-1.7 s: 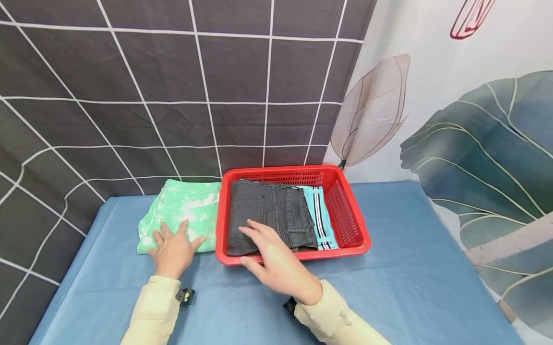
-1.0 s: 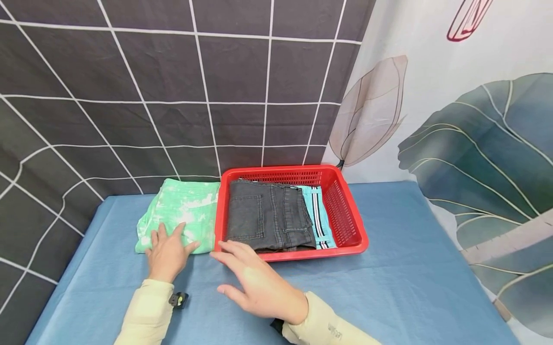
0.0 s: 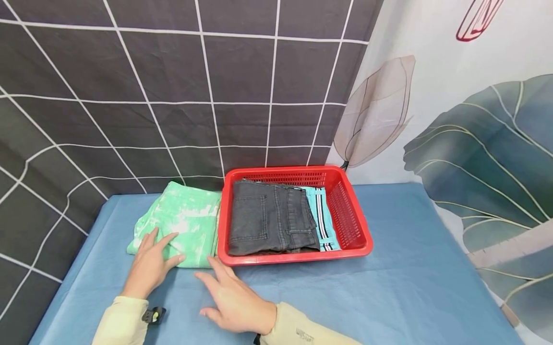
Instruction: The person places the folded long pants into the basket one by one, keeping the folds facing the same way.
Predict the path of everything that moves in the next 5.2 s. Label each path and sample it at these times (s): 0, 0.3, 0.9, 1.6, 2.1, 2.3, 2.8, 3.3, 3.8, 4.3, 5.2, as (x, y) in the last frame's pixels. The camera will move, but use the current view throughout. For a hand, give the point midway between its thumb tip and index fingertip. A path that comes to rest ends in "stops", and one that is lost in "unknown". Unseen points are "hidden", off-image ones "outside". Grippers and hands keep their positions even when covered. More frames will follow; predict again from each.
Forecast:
folded green and white tie-dye pants: (179, 224) (178, 223) (179, 222) (178, 223) (176, 229) (175, 231) (174, 237) stops
left hand: (182, 247) (180, 244) (166, 246) (164, 246) (161, 248) (160, 249) (156, 250) (151, 252) (156, 261) (156, 260) (143, 246)
right hand: (199, 294) (198, 284) (200, 269) (200, 274) (191, 290) (188, 295) (176, 311) (198, 275) (201, 260) (203, 267) (199, 266)

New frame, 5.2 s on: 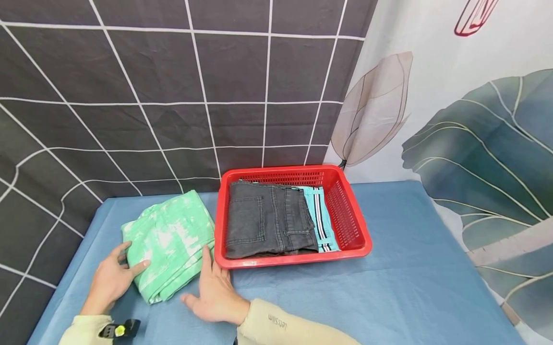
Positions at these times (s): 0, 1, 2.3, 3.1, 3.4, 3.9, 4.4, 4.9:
folded green and white tie-dye pants: (169, 244) (170, 247) (167, 255) (163, 258) (162, 259) (160, 258) (157, 258) (152, 255)
left hand: (138, 250) (135, 250) (133, 249) (129, 244) (129, 243) (126, 243) (122, 242) (116, 240)
right hand: (195, 269) (198, 262) (197, 257) (194, 255) (191, 256) (192, 254) (189, 253) (183, 249)

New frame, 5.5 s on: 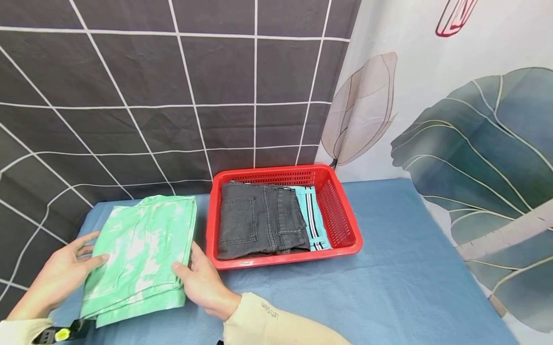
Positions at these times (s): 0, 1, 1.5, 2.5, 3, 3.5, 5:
folded green and white tie-dye pants: (141, 257) (147, 251) (152, 247) (171, 239) (185, 234) (198, 226) (226, 215)
left hand: (103, 239) (101, 237) (105, 232) (122, 225) (134, 223) (146, 219) (182, 215)
right hand: (175, 249) (188, 240) (195, 236) (216, 227) (233, 221) (247, 215) (276, 206)

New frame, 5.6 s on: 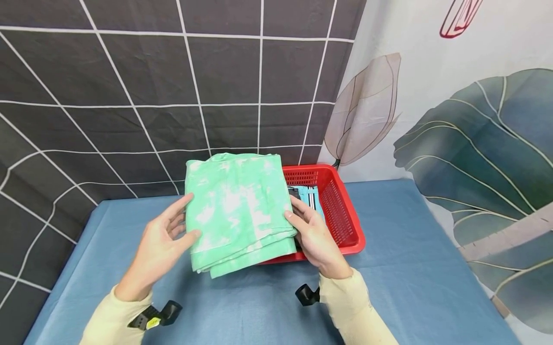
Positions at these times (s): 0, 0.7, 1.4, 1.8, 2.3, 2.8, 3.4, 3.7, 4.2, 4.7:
folded green and white tie-dye pants: (239, 211) (250, 206) (258, 204) (260, 207) stops
left hand: (200, 212) (214, 208) (227, 209) (231, 209) (233, 212) (234, 216) (232, 220) (238, 233) (241, 238) (242, 237)
right hand: (288, 203) (298, 200) (307, 198) (304, 197) (300, 205) (294, 214) (291, 222) stops

